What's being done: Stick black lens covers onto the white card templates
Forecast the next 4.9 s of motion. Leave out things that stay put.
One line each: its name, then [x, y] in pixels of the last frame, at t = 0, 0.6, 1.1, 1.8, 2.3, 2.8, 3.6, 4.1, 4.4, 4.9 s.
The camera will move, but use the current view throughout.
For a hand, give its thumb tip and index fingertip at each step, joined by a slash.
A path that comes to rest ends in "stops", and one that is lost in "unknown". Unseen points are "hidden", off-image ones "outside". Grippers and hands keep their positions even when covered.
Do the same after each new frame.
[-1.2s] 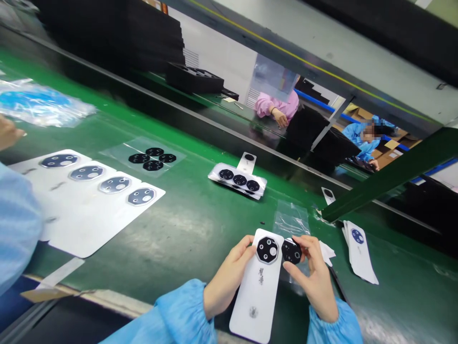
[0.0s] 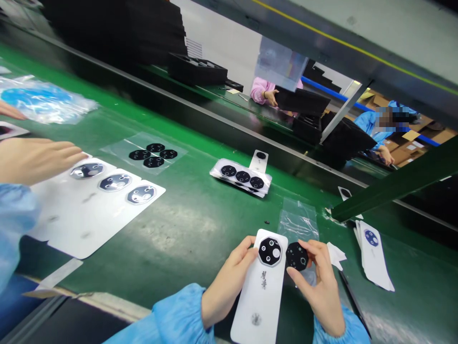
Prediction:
round black lens cover: [297, 256] [298, 256] [274, 254] stops
right hand: [292, 264]/[298, 244] [292, 264]/[296, 243] [275, 266]/[277, 244] [272, 264]/[273, 244] stops

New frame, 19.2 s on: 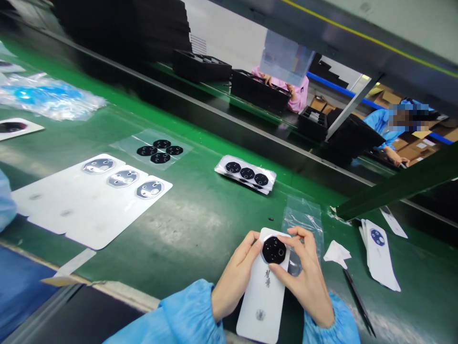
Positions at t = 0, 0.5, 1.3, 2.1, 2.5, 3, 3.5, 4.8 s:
left hand: [266, 240]/[269, 246] [266, 240]/[269, 246] [271, 242]/[268, 245] [268, 241]/[267, 245] [268, 240]/[266, 243] [269, 240]/[267, 245] [269, 240]/[267, 245] [277, 247]/[274, 250]
right hand: [275, 261]/[278, 241] [275, 260]/[278, 240] [273, 260]/[276, 238] [273, 260]/[275, 235] [275, 260]/[274, 235] [287, 247]/[283, 233] [287, 245]/[283, 254] [289, 245]/[291, 266]

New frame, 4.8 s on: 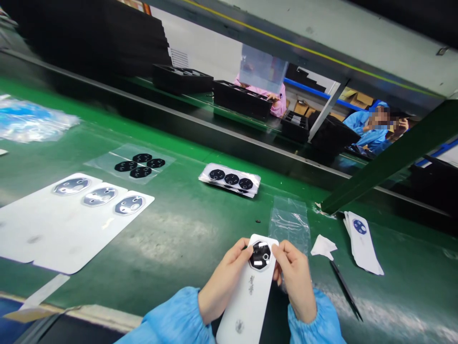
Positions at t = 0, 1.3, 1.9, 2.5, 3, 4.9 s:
white phone-back card: [248, 291] [251, 295] [248, 300] [299, 197] [292, 182] [311, 187]
round black lens cover: [260, 254] [257, 260] [253, 263] [294, 184] [291, 172] [310, 179]
clear plastic backing sheet: [290, 228] [290, 228] [290, 228] [286, 247] [287, 243] hidden
left hand: [260, 247]/[259, 251] [264, 243]/[254, 255] [259, 243]/[249, 254] [265, 262]/[271, 252] [262, 274]/[276, 271] [253, 183]/[252, 181]
right hand: [272, 243]/[276, 264] [267, 246]/[274, 258] [270, 244]/[266, 256] [306, 197]/[304, 199] [298, 182]/[298, 179] unknown

